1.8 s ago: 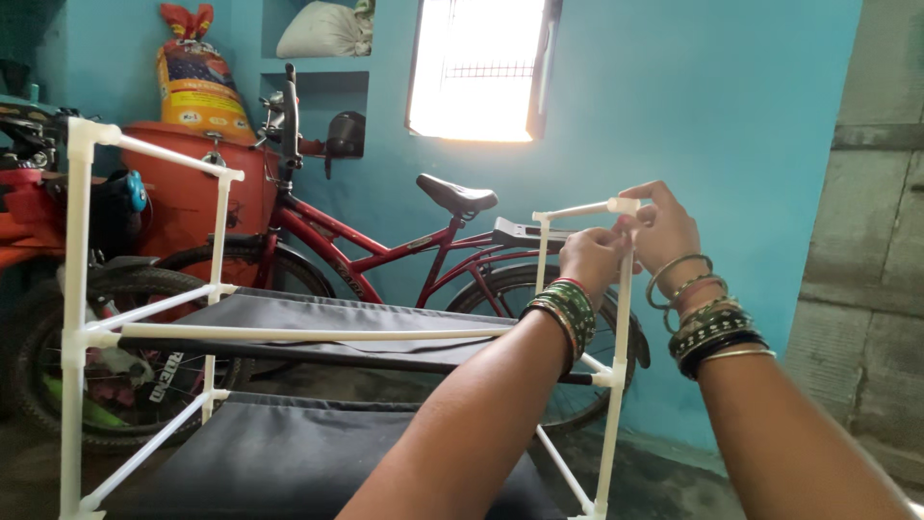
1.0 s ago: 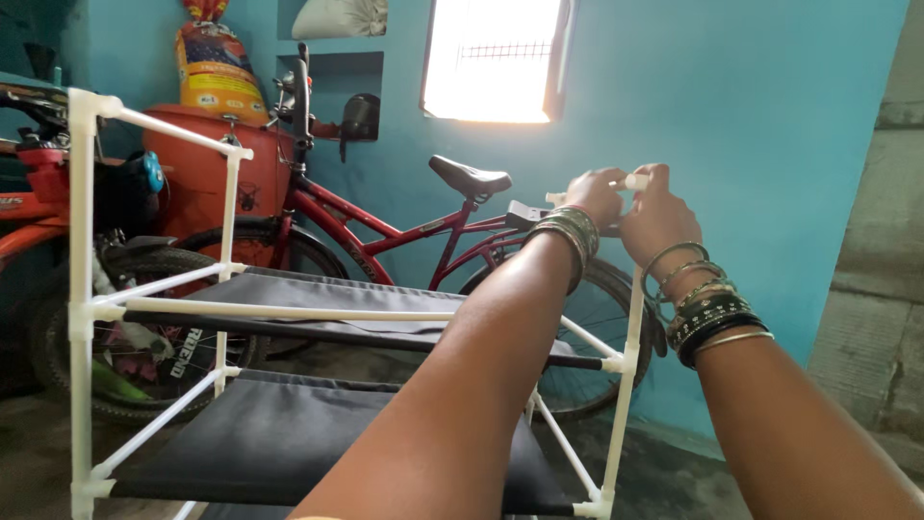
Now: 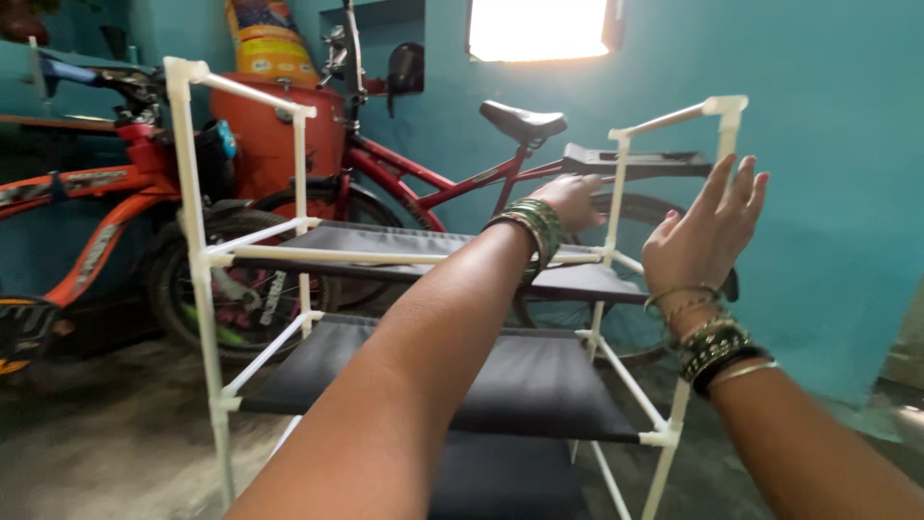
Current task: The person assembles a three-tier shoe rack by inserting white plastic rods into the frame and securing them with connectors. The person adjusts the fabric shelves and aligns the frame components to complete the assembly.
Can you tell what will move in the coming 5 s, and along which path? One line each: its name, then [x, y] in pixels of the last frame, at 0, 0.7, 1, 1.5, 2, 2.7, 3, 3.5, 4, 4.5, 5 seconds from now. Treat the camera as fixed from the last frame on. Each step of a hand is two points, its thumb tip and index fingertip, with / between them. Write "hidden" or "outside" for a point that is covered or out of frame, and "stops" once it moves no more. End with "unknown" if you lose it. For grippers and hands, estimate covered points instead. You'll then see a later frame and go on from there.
white-framed shoe rack with black fabric shelves: [455, 332] [455, 332] [455, 332] [449, 312] [450, 312] stops
long cream plastic rod: [419, 260] [419, 224] [406, 187] [425, 128] [429, 125] [421, 110] [411, 104] [404, 87] [408, 37] [413, 71] [415, 90]
left hand: [600, 223]/[594, 193] [479, 228]/[502, 217] [481, 186]/[483, 174] [494, 145]/[497, 130] [498, 142]/[501, 126] [496, 133]/[498, 120] [498, 130]/[499, 117] [495, 120]/[509, 97] [493, 84]/[514, 65] [494, 107]/[512, 85] [488, 117]/[505, 104]
right hand: [669, 213]/[726, 150] [605, 250]/[622, 210] [691, 211]/[710, 174] [721, 137]/[741, 79] [717, 133]/[714, 101] [713, 145]/[717, 99] stops

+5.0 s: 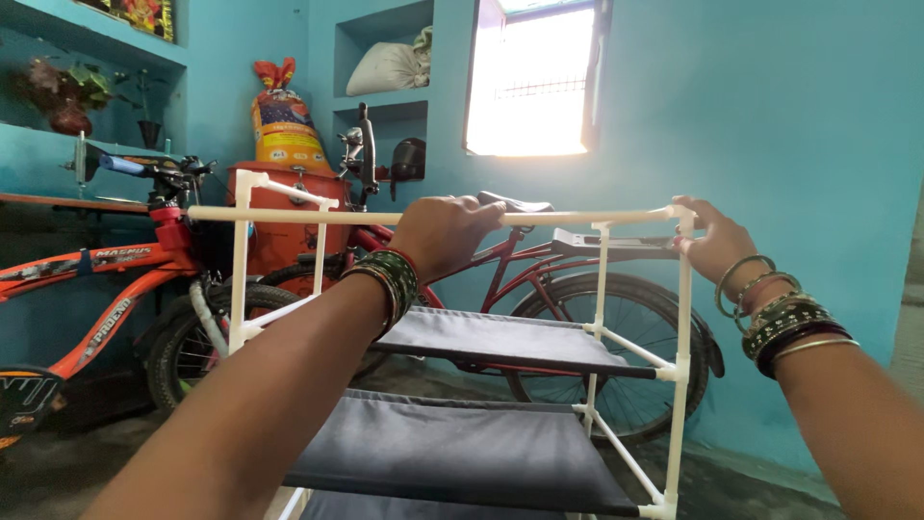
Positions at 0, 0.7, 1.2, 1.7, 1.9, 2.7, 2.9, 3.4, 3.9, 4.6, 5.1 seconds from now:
white-framed shoe rack with black fabric shelves: [459, 390] [460, 391] [462, 388] [459, 384] [460, 380] [456, 382] [457, 378] [461, 380] [466, 394] [428, 392] [434, 389]
long cream plastic rod: [437, 220] [441, 231] [454, 231] [459, 203] [449, 198] [445, 201] [447, 208] [454, 218] [471, 219] [409, 201] [404, 185]
left hand: [487, 222]/[500, 211] [493, 232]/[501, 216] [495, 230]/[490, 232] [504, 200]/[500, 211] [496, 198]/[491, 203] [496, 204]/[493, 211] [496, 208]/[494, 212] [492, 222]/[489, 219] [336, 235]/[329, 219] [249, 202]/[266, 179] [280, 181]/[290, 170]
right hand: [676, 242]/[677, 202] [674, 244]/[678, 200] [680, 252]/[678, 201] [676, 236]/[682, 196] [690, 210]/[677, 201] [675, 214]/[678, 210] [682, 216]/[677, 205] [680, 225]/[677, 206] [660, 223]/[661, 192] [339, 238]/[318, 187] [331, 183]/[345, 183]

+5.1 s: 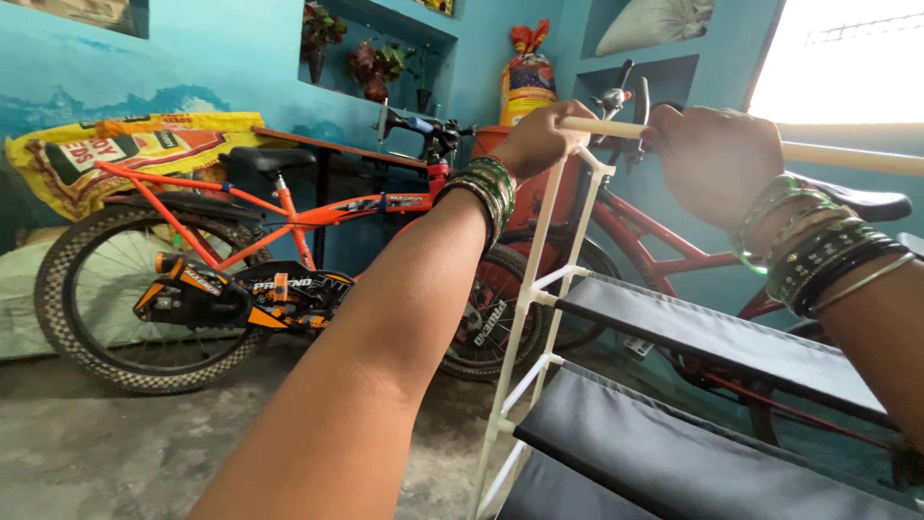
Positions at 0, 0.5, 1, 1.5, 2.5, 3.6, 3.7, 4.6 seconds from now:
long cream plastic rod: [751, 147] [758, 154] [743, 153] [738, 153] [734, 152] [725, 154] [729, 157] [734, 154]
left hand: [581, 141]/[592, 130] [572, 141]/[575, 129] [578, 140]/[586, 125] [573, 132]/[585, 126] [573, 132]/[591, 132] [588, 122]/[596, 135] stops
right hand: [654, 142]/[665, 143] [683, 155]/[649, 133] [650, 147]/[645, 136] [651, 147]/[646, 136] [641, 142]/[648, 141] [630, 142]/[646, 152] [629, 142]/[646, 152] [631, 142]/[630, 135]

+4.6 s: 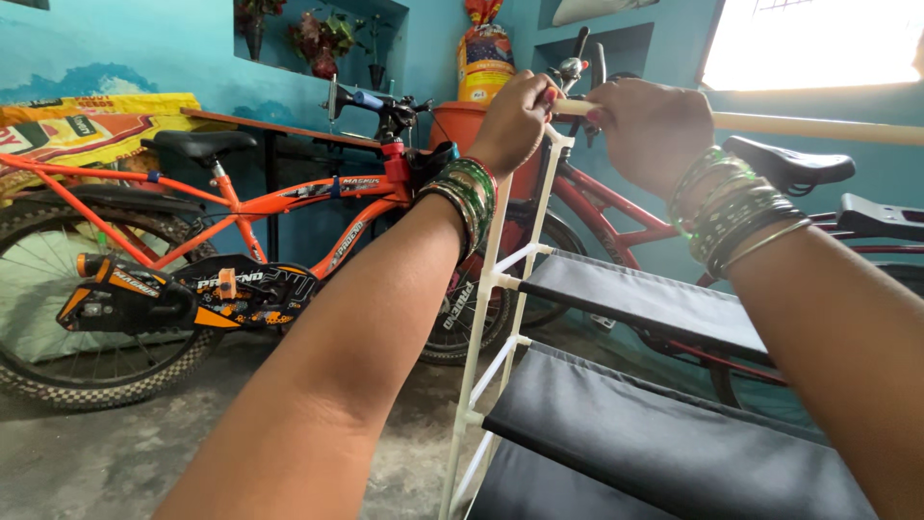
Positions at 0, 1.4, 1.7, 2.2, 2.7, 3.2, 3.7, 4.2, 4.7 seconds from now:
white-framed shoe rack with black fabric shelves: [661, 378] [674, 385] [676, 387] [687, 384] [697, 381] [699, 377] [691, 382] stops
long cream plastic rod: [700, 120] [726, 115] [730, 115] [757, 110] [784, 111] [795, 114] [775, 155] [786, 135] [777, 142]
left hand: [549, 91]/[556, 103] [546, 91]/[545, 102] [549, 88]/[543, 104] [538, 92]/[537, 99] [529, 86]/[521, 107] [533, 81]/[528, 96] [585, 121]/[563, 94] [632, 121]/[621, 117] [816, 197]/[832, 143]
right hand: [593, 111]/[591, 103] [647, 110]/[679, 121] [643, 111]/[683, 126] [901, 90]/outside outside outside outside outside outside

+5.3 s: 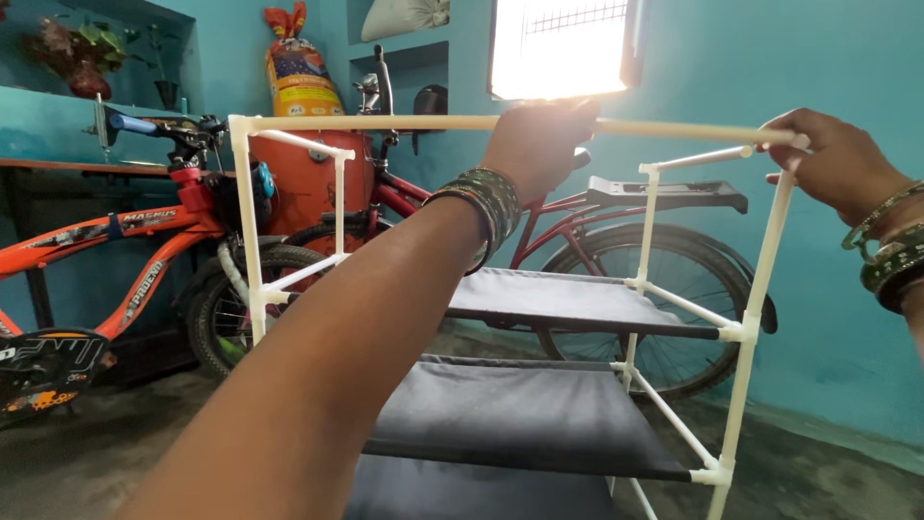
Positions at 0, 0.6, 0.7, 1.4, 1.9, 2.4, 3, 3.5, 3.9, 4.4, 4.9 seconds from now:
long cream plastic rod: [513, 124] [517, 121] [513, 121] [513, 121] [512, 120] [478, 117] [477, 114] [475, 114] [483, 120] [512, 121] [526, 124]
left hand: [586, 151]/[585, 129] [592, 154]/[591, 127] [591, 156]/[590, 125] [590, 153]/[582, 132] [666, 145]/[673, 123] [746, 134]/[762, 124] [750, 133]/[758, 126] [750, 133]/[752, 130] [751, 152]/[749, 133] [465, 120]/[457, 123] [262, 101]/[270, 117]
right hand: [775, 151]/[765, 139] [769, 154]/[769, 141] [778, 149]/[782, 138] [768, 152]/[777, 139] [769, 146]/[770, 139] [780, 148]/[765, 130] [780, 134]/[788, 116] [778, 134]/[770, 125] [797, 114]/[773, 129] [775, 118]/[782, 136] [795, 133]/[780, 139]

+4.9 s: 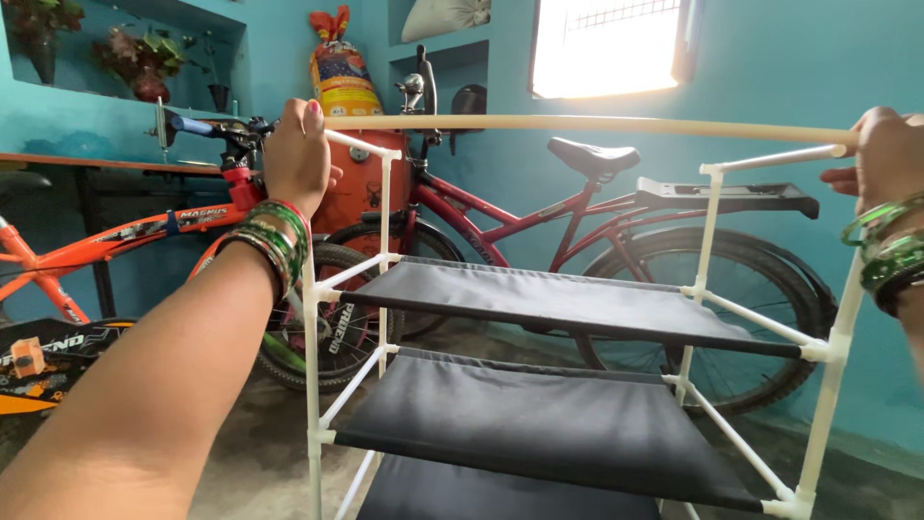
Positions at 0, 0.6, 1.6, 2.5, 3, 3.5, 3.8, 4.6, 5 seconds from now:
white-framed shoe rack with black fabric shelves: [541, 358] [542, 358] [543, 360] [546, 366] [548, 377] [550, 376] [549, 369] [539, 382] [575, 400]
long cream plastic rod: [570, 123] [576, 119] [566, 118] [565, 127] [573, 126] [571, 139] [564, 137] [545, 133] [447, 166]
left hand: [308, 106]/[315, 122] [309, 103]/[321, 126] [306, 98]/[316, 122] [306, 110]/[310, 122] [333, 283]/[309, 264] [370, 274]/[309, 271] [399, 270]/[358, 263] [501, 291]/[440, 289] [507, 292]/[494, 291]
right hand: [874, 126]/[855, 133] [886, 126]/[858, 141] [916, 98]/[881, 132] [900, 115]/[893, 135] [839, 297]/[841, 300] [804, 313]/[806, 311] [785, 310]/[787, 311] [761, 352]/[740, 333] [766, 366]/[770, 360]

